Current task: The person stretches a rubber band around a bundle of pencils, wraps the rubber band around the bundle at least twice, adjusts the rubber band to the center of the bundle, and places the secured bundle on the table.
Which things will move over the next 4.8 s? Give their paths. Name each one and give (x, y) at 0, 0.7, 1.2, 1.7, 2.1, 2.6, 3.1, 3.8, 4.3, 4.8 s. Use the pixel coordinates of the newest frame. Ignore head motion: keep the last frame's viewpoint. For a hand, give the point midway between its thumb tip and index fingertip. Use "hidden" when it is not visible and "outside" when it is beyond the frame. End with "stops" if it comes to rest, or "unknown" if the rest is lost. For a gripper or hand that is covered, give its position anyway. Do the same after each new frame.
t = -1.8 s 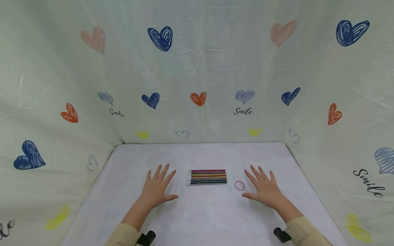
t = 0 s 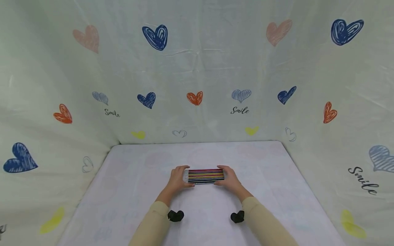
bundle of colored pencils: (204, 176) (204, 177) (204, 180) (204, 181) (204, 182) (204, 184) (204, 183) (204, 183) (203, 185) (203, 187)
left hand: (189, 178) (189, 179) (190, 182) (191, 184) (191, 186) (191, 187) (191, 187) (191, 189) (190, 190) (191, 193)
right hand: (214, 176) (213, 178) (213, 181) (212, 183) (212, 184) (212, 186) (213, 187) (212, 188) (212, 190) (211, 193)

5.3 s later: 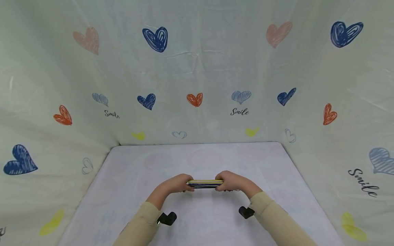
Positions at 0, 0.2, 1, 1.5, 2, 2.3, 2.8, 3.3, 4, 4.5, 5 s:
left hand: (192, 192) (192, 192) (192, 191) (198, 188) (202, 191) (202, 190) (200, 188) (200, 190) (202, 190) (200, 193) (194, 194)
right hand: (215, 192) (215, 192) (214, 193) (211, 190) (210, 192) (208, 186) (211, 176) (212, 174) (210, 176) (212, 180) (221, 184)

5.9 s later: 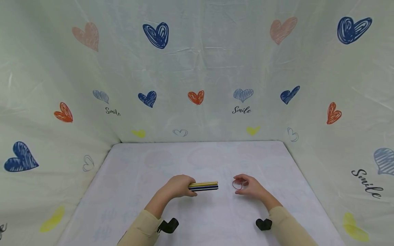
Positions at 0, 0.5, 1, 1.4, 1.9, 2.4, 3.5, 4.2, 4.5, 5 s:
bundle of colored pencils: (196, 187) (195, 186) (194, 187) (195, 188) (196, 184) (196, 183) (200, 183) (202, 182) (202, 182) (198, 178)
red rubber band: (238, 184) (241, 182) (242, 182) (240, 180) (234, 178) (234, 177) (219, 180) (218, 184) (219, 186) (214, 185)
left hand: (193, 196) (192, 197) (192, 197) (192, 197) (194, 195) (194, 194) (198, 193) (199, 192) (199, 191) (198, 186)
right hand: (233, 187) (235, 187) (239, 184) (239, 181) (234, 180) (230, 178) (215, 183) (215, 185) (214, 188) (210, 196)

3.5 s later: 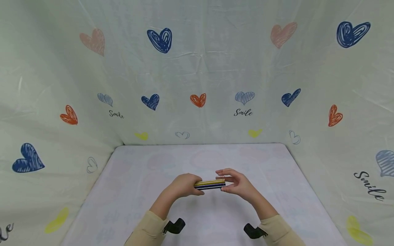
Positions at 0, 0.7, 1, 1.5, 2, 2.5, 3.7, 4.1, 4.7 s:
bundle of colored pencils: (202, 185) (204, 184) (204, 184) (200, 179) (203, 179) (206, 175) (206, 178) (204, 179) (204, 180)
red rubber band: (221, 181) (220, 185) (221, 187) (216, 186) (217, 185) (220, 181) (227, 173) (224, 177) (222, 181)
left hand: (200, 195) (201, 193) (201, 193) (200, 188) (204, 189) (208, 183) (203, 184) (199, 183) (198, 184)
right hand: (218, 184) (217, 187) (217, 190) (212, 197) (212, 195) (216, 186) (228, 173) (223, 177) (220, 181)

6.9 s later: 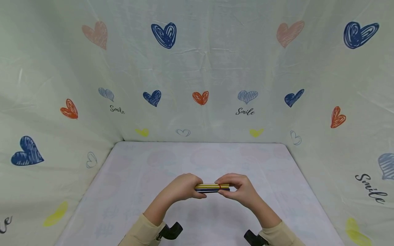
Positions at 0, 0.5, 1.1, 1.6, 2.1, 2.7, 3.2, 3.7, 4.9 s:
bundle of colored pencils: (204, 188) (206, 190) (204, 189) (204, 188) (206, 189) (205, 191) (207, 189) (211, 186) (210, 182)
red rubber band: (220, 187) (217, 189) (214, 188) (214, 187) (214, 189) (212, 190) (215, 188) (220, 184) (222, 181)
left hand: (202, 199) (202, 201) (201, 199) (201, 198) (204, 200) (200, 202) (197, 198) (195, 190) (197, 185)

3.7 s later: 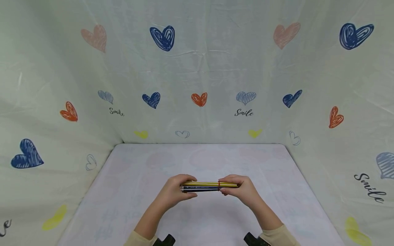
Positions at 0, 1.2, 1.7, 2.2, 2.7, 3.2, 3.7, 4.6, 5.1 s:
red rubber band: (219, 185) (221, 182) (220, 183) (218, 183) (218, 181) (218, 179) (217, 181) (214, 180) (213, 179)
left hand: (194, 191) (197, 186) (200, 187) (199, 187) (199, 185) (200, 183) (202, 184) stops
right hand: (218, 188) (219, 185) (216, 186) (216, 186) (217, 185) (216, 184) (210, 185) (213, 186) (207, 184)

